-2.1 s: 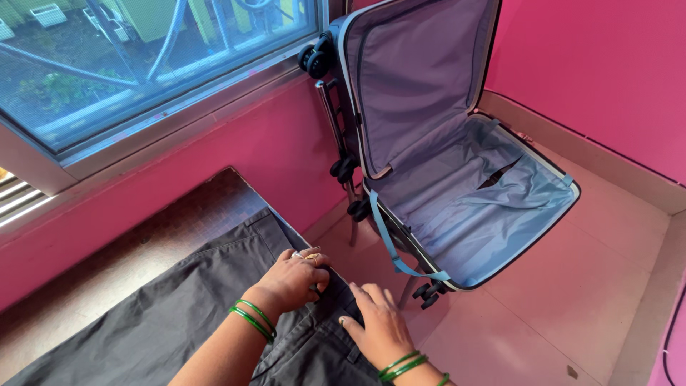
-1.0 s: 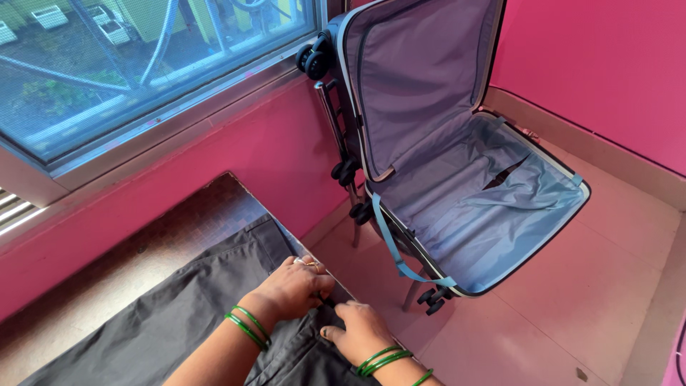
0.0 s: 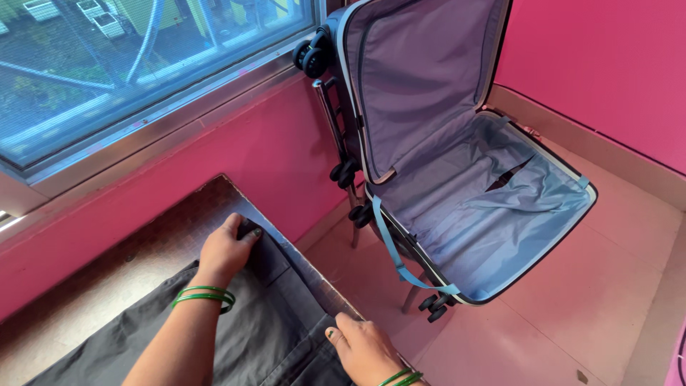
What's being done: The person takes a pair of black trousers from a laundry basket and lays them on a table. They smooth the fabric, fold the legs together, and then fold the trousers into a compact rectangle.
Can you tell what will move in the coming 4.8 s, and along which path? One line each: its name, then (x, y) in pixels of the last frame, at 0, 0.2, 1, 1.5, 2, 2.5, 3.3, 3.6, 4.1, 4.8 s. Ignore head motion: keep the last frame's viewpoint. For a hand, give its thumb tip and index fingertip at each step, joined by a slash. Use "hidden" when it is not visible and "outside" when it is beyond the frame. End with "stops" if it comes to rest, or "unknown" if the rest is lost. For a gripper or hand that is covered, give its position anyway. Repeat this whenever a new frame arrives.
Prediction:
black trousers: (230, 338) (237, 335) (207, 331) (196, 341) (191, 381) outside outside outside outside outside
left hand: (257, 235)/(245, 225) (255, 235)/(246, 223) (295, 265)/(261, 239) (300, 267)/(265, 238) outside/(333, 351) outside outside outside outside outside
right hand: (328, 330)/(346, 335) (328, 335)/(337, 321) (332, 368)/(332, 348) outside/(335, 352) outside/(400, 373) outside/(406, 383) outside outside outside outside

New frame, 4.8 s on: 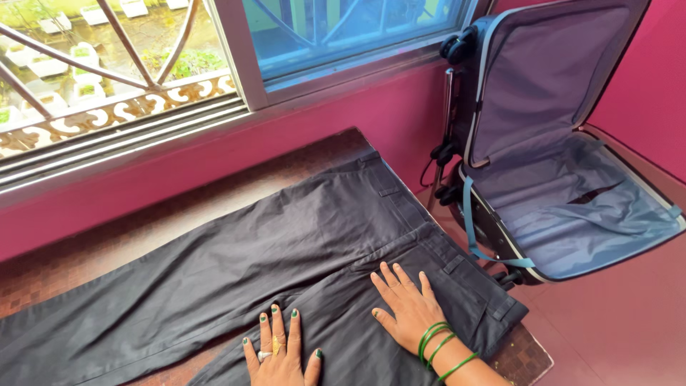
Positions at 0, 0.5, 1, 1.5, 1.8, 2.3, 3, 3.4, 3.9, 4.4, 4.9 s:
black trousers: (281, 281) (275, 293) (269, 295) (264, 301) (266, 301) (272, 311) (253, 341) (245, 351) (250, 348) (248, 350) (249, 358)
left hand: (317, 351)/(290, 311) (289, 376)/(269, 350) outside/(221, 381) outside/(281, 363) outside/(279, 363) outside outside outside outside outside outside
right hand: (374, 314)/(375, 274) (378, 319)/(377, 278) (394, 324)/(395, 281) (326, 385)/(324, 334) (331, 382)/(327, 333) (372, 346)/(373, 304) (421, 384)/(398, 341) outside/(400, 348) outside/(407, 363) outside/(412, 382) outside/(414, 385)

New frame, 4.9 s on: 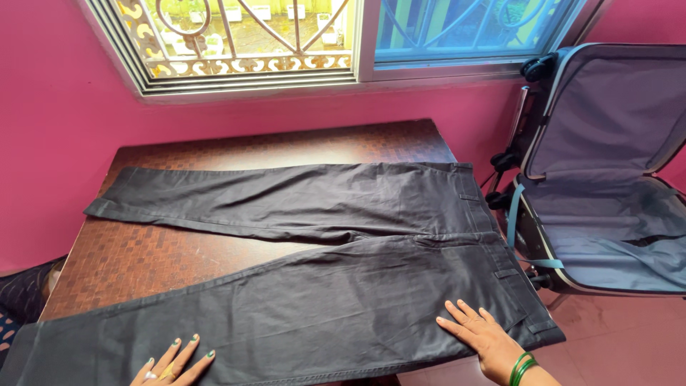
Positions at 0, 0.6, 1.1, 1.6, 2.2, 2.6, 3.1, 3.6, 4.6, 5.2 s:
black trousers: (316, 257) (327, 258) (322, 247) (326, 219) (320, 211) (316, 213) (317, 205) (318, 210) (375, 220) (369, 212)
left hand: (199, 379)/(209, 351) (168, 369)/(182, 347) (113, 315)/(139, 290) (113, 228)/(123, 217) (133, 183)/(140, 184) unknown
right hand: (489, 350)/(437, 318) (513, 354)/(464, 316) (531, 296)/(507, 284) (519, 204)/(506, 198) (464, 160)/(454, 159) (437, 166)/(431, 164) (427, 203)/(432, 190) (419, 219)/(425, 195) (435, 227)/(442, 212) (439, 235)/(447, 213)

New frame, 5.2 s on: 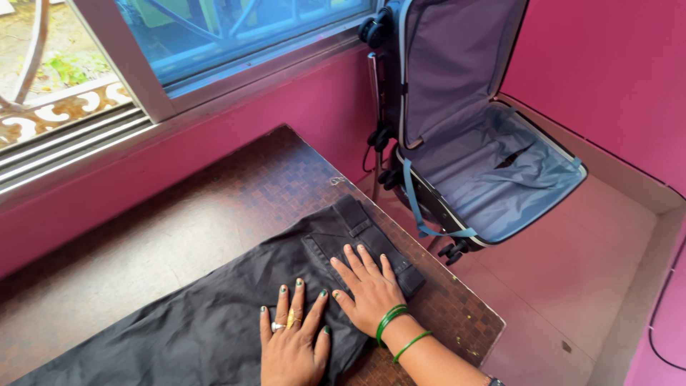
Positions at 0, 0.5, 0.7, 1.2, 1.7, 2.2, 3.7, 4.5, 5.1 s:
black trousers: (236, 316) (236, 313) (243, 311) (245, 311) (239, 316) (238, 317) (269, 279) (251, 285) (290, 273)
left hand: (325, 331)/(322, 291) (322, 328)/(319, 288) (323, 326)/(320, 288) (320, 330)/(320, 292) (321, 328)/(320, 288) (320, 327)/(319, 287) (338, 227)/(336, 212) (346, 226)/(347, 215) (339, 213)/(345, 201)
right hand: (337, 293)/(336, 257) (334, 289)/(333, 254) (340, 288)/(342, 252) (351, 286)/(353, 247) (387, 269)/(393, 243) (356, 292)/(362, 253) (375, 227)/(370, 219) (344, 215)/(341, 212) (350, 210)/(338, 201)

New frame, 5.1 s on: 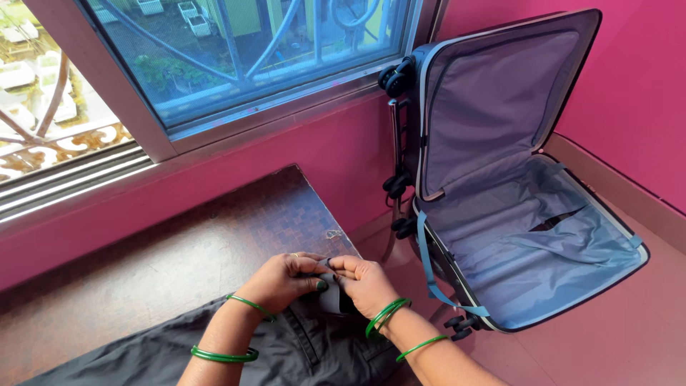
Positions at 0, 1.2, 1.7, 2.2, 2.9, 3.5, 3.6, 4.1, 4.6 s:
black trousers: (252, 345) (218, 339) (228, 334) (232, 335) (199, 359) (171, 385) outside (180, 382) outside
left hand: (319, 282)/(328, 269) (316, 262)/(322, 254) (316, 255)/(323, 243) (324, 261)/(319, 239) (295, 314)/(287, 278) (248, 332)/(227, 295) (260, 346)/(239, 307) (269, 363)/(250, 325) (206, 375)/(190, 340)
right hand: (334, 278)/(324, 265) (365, 358)/(375, 317) (373, 366)/(377, 323) (374, 363)/(382, 296) (337, 361)/(328, 310) (345, 354)/(332, 304) (349, 346)/(334, 297) outside/(287, 339) (311, 375)/(310, 321)

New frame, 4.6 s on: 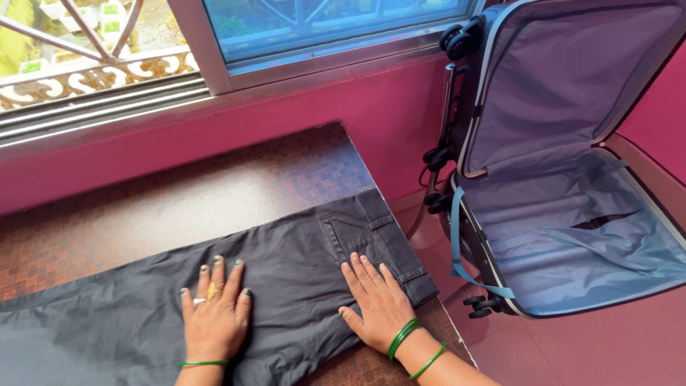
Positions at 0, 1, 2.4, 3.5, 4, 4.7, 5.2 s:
black trousers: (220, 306) (210, 314) (176, 306) (199, 303) (156, 326) (160, 328) (151, 338)
left hand: (248, 293)/(237, 261) (225, 319)/(208, 288) (224, 333)/(213, 295) (168, 343)/(164, 307) (72, 348)/(68, 317) outside outside
right hand: (341, 310)/(347, 263) (305, 322)/(301, 276) (237, 352)/(245, 308) (191, 356)/(191, 332) outside/(159, 344) outside/(106, 385) outside

